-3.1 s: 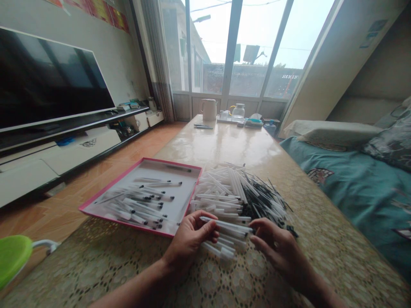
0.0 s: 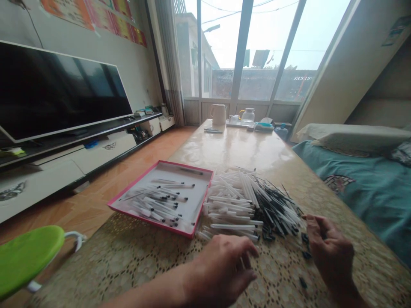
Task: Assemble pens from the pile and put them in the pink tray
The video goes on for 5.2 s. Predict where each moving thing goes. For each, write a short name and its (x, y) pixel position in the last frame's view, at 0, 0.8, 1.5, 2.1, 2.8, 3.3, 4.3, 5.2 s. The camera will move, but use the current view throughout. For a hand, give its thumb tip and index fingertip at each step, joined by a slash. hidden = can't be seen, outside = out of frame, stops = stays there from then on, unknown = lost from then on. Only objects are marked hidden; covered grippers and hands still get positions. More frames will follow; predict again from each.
translucent pen with black end: (178, 186) (210, 215) (248, 250) (244, 252) (237, 243) (235, 227) (239, 228) (238, 227)
right hand: (308, 218)/(305, 220) (301, 218)/(297, 219) (260, 258)/(258, 253) (255, 259)/(260, 265) (264, 250)/(272, 259) (266, 241)/(258, 238) (270, 235)/(273, 253) (269, 236)/(269, 249)

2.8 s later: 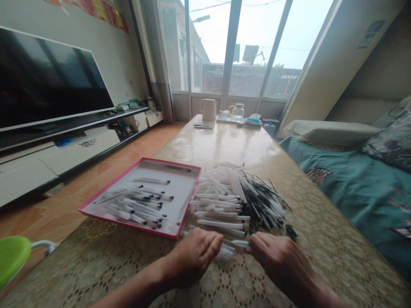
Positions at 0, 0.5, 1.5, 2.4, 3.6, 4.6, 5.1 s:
translucent pen with black end: (223, 241) (221, 225) (226, 225) (226, 225) (225, 225) (225, 223) (221, 217)
left hand: (223, 236)/(215, 259) (214, 219)/(212, 199) (219, 223)/(216, 222) (219, 221)/(214, 221) (220, 222)/(215, 222) (218, 220)/(214, 220) (216, 217)/(212, 215)
right hand: (249, 247)/(257, 255) (252, 238)/(244, 235) (255, 231)/(258, 249) (254, 232)/(255, 245) (252, 232)/(248, 236) (256, 230)/(252, 227) (299, 209)/(299, 212)

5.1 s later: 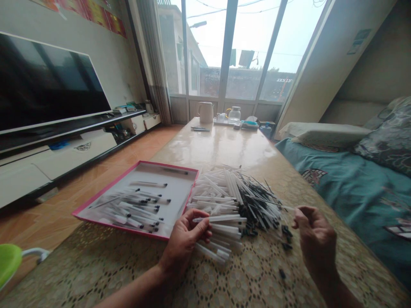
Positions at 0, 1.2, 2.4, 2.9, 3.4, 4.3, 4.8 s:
translucent pen with black end: (148, 184) (150, 185) (228, 246) (226, 253) (200, 233) (222, 235) (220, 228)
left hand: (213, 219)/(209, 218) (160, 179)/(160, 180) (223, 247)/(225, 244) (225, 253)/(218, 260) (213, 219)/(204, 241) (224, 236)/(222, 233) (214, 224)/(212, 223)
right hand: (294, 210)/(295, 213) (274, 216)/(272, 212) (241, 253)/(248, 258) (236, 261)/(242, 262) (254, 232)/(264, 243) (244, 241)/(244, 252) (247, 235)/(252, 252)

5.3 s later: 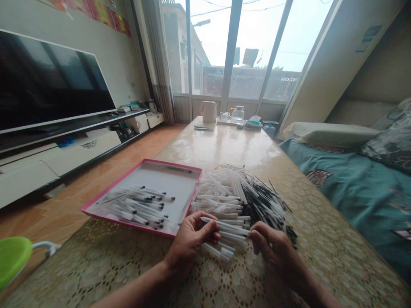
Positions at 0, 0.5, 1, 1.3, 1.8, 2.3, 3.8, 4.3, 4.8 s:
translucent pen with black end: hidden hidden hidden hidden hidden (149, 191) hidden (152, 194) (191, 194)
left hand: (218, 222)/(216, 222) (218, 222)/(215, 221) (218, 221)/(216, 221) (218, 221)/(215, 221) (218, 219)/(215, 220) (218, 220)/(215, 220) (162, 189)/(168, 192) (153, 189)/(155, 193) (185, 199)/(193, 201)
right hand: (252, 232)/(254, 245) (252, 233)/(250, 237) (253, 231)/(253, 243) (253, 232)/(252, 242) (253, 232)/(252, 235) (255, 231)/(254, 237) (275, 216)/(273, 213) (273, 217)/(270, 215) (265, 222)/(263, 218)

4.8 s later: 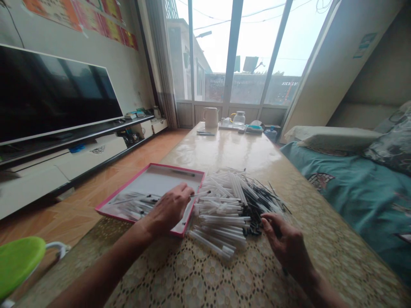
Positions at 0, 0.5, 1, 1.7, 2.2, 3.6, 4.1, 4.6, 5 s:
translucent pen with black end: (195, 194) (235, 236) (233, 239) (230, 244) (201, 217) (226, 223) stops
left hand: (189, 200)/(196, 202) (225, 239)/(232, 240) (230, 241)/(231, 242) (229, 242)/(220, 254) (213, 213)/(201, 232) (221, 221)/(219, 222) stops
right hand: (264, 222)/(262, 219) (249, 240)/(245, 240) (243, 245)/(247, 249) (241, 250)/(249, 258) (262, 228)/(271, 239) (253, 231)/(258, 248) (254, 230)/(258, 247) (253, 231)/(254, 240) (251, 233)/(251, 235)

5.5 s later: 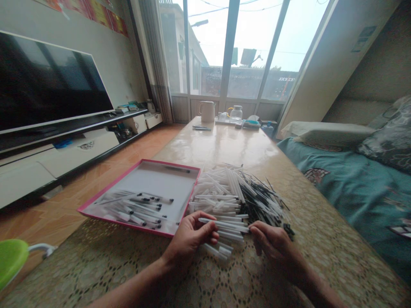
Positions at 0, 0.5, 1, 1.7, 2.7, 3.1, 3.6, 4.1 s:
translucent pen with black end: (159, 199) (159, 199) (159, 199) (159, 199) (159, 199) (160, 198) (161, 196) (229, 223)
left hand: (219, 223)/(215, 222) (219, 223)/(215, 222) (217, 222)/(214, 221) (216, 220)/(206, 200) (161, 198)/(163, 200) (157, 194)/(166, 195) (154, 188)/(155, 194) (210, 219)/(215, 222)
right hand: (251, 230)/(250, 242) (249, 234)/(247, 235) (253, 230)/(250, 232) (281, 207)/(280, 205) (276, 213)/(273, 211) (274, 214)/(270, 211) (273, 213)/(269, 213) (262, 225)/(258, 219)

